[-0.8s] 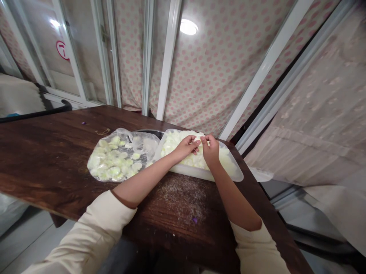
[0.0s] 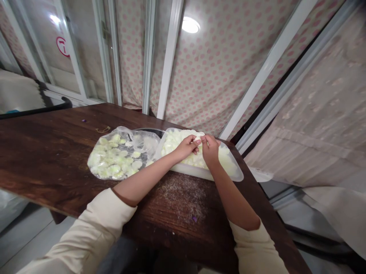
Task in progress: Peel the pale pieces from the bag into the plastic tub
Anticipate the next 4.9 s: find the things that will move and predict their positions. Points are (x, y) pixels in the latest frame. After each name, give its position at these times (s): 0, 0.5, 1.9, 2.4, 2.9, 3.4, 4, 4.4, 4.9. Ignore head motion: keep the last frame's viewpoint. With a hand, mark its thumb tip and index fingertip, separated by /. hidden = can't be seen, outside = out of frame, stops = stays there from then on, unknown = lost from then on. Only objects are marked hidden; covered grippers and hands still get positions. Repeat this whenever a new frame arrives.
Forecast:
right hand: (202, 137)/(201, 143) (205, 136)/(203, 139) (210, 135)/(206, 139) (209, 135)/(208, 141) (208, 135)/(206, 142) (204, 136)/(204, 144) (203, 136)/(205, 146) (204, 136)/(201, 141) (207, 136)/(202, 139)

